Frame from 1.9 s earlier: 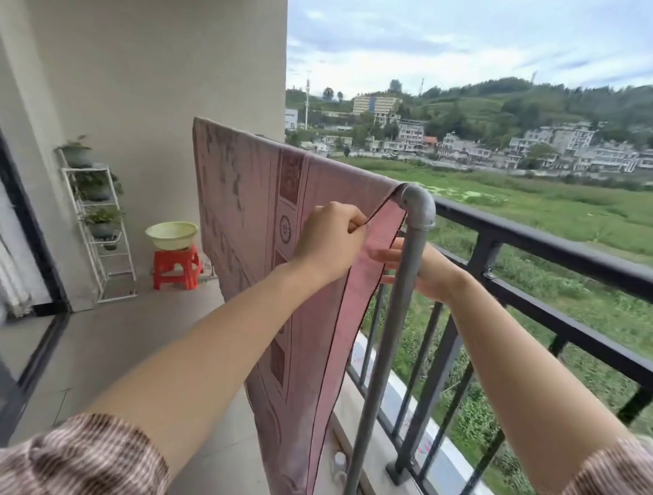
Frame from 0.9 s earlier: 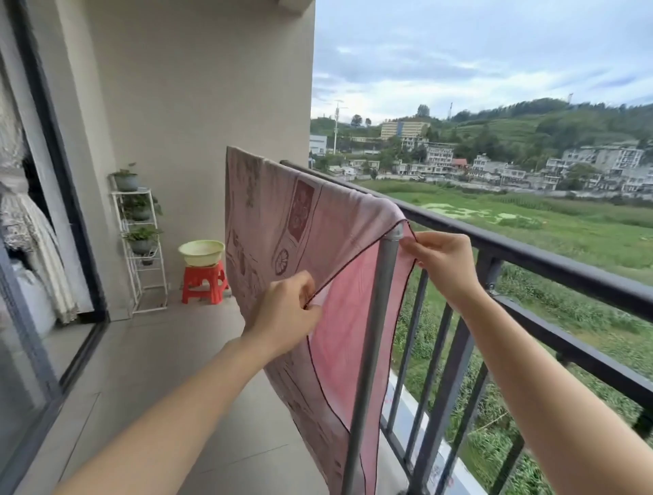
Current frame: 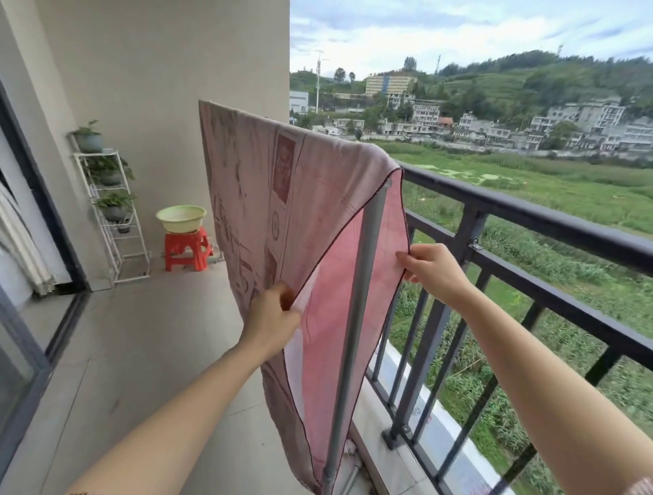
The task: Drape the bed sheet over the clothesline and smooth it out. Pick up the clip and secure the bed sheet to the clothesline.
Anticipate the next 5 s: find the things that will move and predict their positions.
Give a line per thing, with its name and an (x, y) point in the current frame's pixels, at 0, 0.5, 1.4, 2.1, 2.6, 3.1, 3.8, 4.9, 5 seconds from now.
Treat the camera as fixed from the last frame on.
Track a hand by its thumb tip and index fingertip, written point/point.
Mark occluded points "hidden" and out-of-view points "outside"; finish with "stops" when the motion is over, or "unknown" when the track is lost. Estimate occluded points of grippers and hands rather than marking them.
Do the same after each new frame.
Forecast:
pink patterned bed sheet: (296, 255) (289, 259) (292, 265) (292, 244) (299, 255) (274, 234) (321, 374) stops
left hand: (291, 307)/(293, 306) (298, 359)/(291, 365) (278, 384)/(282, 387) (376, 192)/(359, 206) (352, 166)/(356, 161) (375, 267)/(381, 239) outside unknown
right hand: (398, 253)/(402, 272) (357, 310)/(349, 310) (384, 325)/(390, 328) (403, 175)/(400, 170) (411, 170)/(402, 153) (426, 267)/(421, 263) outside unknown

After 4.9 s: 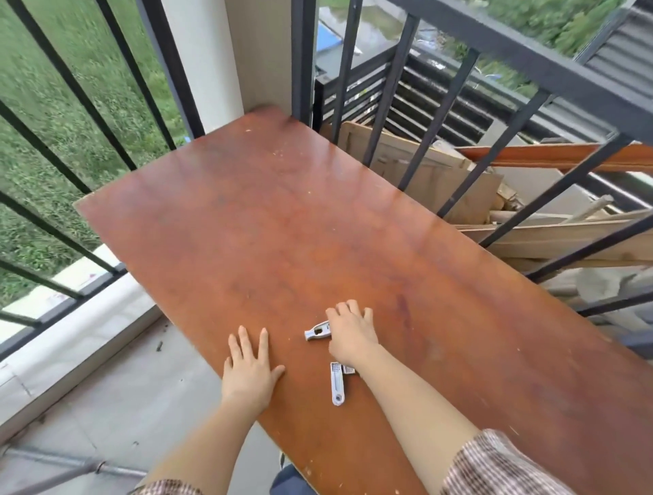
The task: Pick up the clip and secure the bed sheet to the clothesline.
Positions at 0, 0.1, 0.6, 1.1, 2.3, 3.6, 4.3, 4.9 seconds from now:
light gray plastic clip: (319, 331) (319, 330) (304, 328) (128, 384) hidden hidden hidden hidden
left hand: (282, 358)/(260, 324) (282, 358)/(260, 324) (269, 362)/(262, 327) (78, 411)/(92, 370) unknown
right hand: (340, 334)/(331, 311) (342, 333)/(334, 314) (319, 328)/(319, 318) (157, 377)/(171, 366) unknown

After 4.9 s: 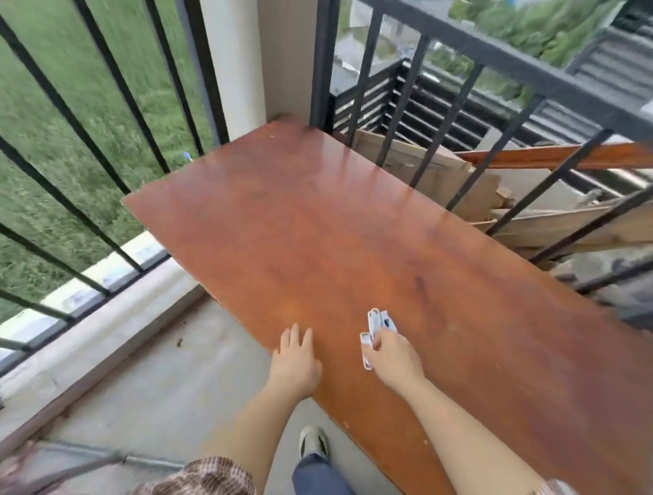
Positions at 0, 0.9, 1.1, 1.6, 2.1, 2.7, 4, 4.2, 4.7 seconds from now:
light gray plastic clip: (366, 350) (341, 340) (274, 346) outside outside outside outside outside outside
left hand: (316, 354)/(308, 324) (307, 355)/(294, 332) (226, 374)/(221, 351) outside outside outside outside outside outside
right hand: (369, 339)/(377, 351) (339, 349)/(351, 354) (279, 351)/(292, 358) (7, 449)/(51, 438) outside outside outside outside (9, 433)/(32, 413)

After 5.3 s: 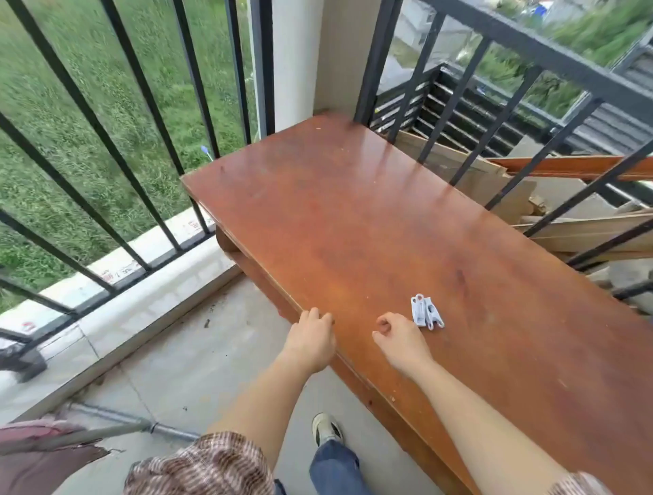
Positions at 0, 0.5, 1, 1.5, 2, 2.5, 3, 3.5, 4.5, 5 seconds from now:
light gray plastic clip: (418, 310) (425, 308) (420, 307) (352, 306) outside hidden hidden hidden hidden hidden
left hand: (330, 329)/(329, 319) (379, 332)/(360, 303) (377, 340)/(360, 304) (298, 348)/(288, 323) outside unknown
right hand: (375, 332)/(374, 324) (422, 301)/(422, 287) (410, 297)/(409, 293) (339, 300)/(340, 283) (30, 493)/(41, 471) unknown

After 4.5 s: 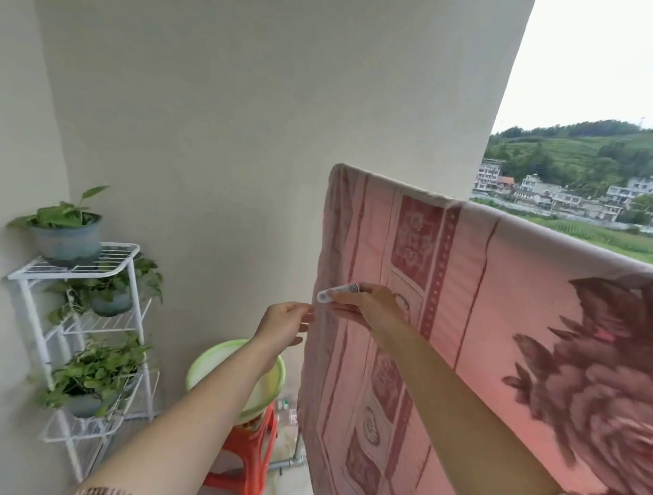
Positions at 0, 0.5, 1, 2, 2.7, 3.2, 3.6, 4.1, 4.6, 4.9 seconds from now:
pink patterned bed sheet: (469, 347) (469, 347) (469, 347) (342, 223) (334, 218) (336, 224) (333, 218) (326, 216) (344, 231) (346, 242)
light gray plastic clip: (338, 293) (291, 241) (293, 222) (350, 226) (333, 217) (319, 207) (318, 210) (320, 205) (319, 206) (314, 208)
left hand: (309, 305)/(318, 312) (288, 243)/(290, 246) (298, 225)/(300, 234) (354, 233)/(360, 239) (338, 218)/(343, 225) (321, 216)/(326, 214) (320, 219)/(324, 215) (326, 213)/(326, 209) (323, 213)/(326, 211) (320, 216)/(319, 212)
right hand: (323, 298)/(328, 294) (296, 236)/(293, 243) (309, 208)/(308, 209) (326, 208)/(333, 208) (323, 196)/(327, 197) (332, 201)/(327, 195) (326, 197)/(322, 203) (320, 185)/(325, 184) (336, 198)/(347, 194) (330, 216)/(349, 216)

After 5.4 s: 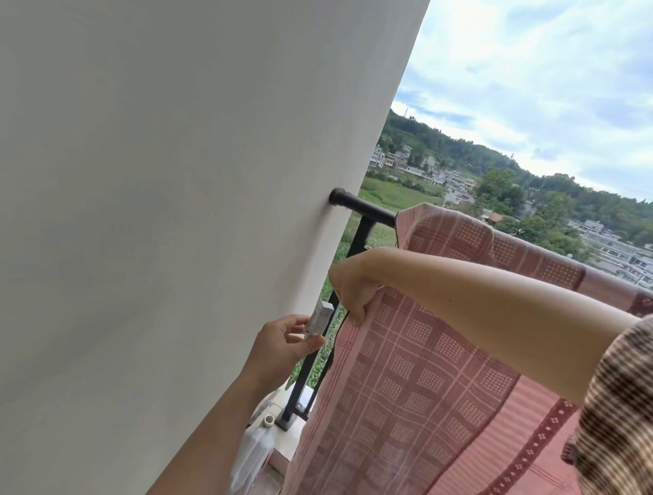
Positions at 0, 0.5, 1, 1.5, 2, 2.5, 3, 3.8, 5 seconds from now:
pink patterned bed sheet: (449, 378) (456, 377) (456, 383) (472, 393) (599, 466) (599, 466) (599, 466) (599, 466) hidden
light gray plastic clip: (319, 319) (322, 335) (331, 358) (329, 356) (339, 367) hidden hidden hidden hidden
left hand: (326, 336)/(322, 320) (322, 352)/(326, 329) (331, 360)/(331, 358) (332, 370)/(328, 333) (390, 432)/(403, 405) outside unknown
right hand: (357, 319)/(364, 306) (349, 322)/(355, 320) (346, 310)/(335, 325) (344, 317)/(341, 327) (472, 457)/(450, 438) outside unknown

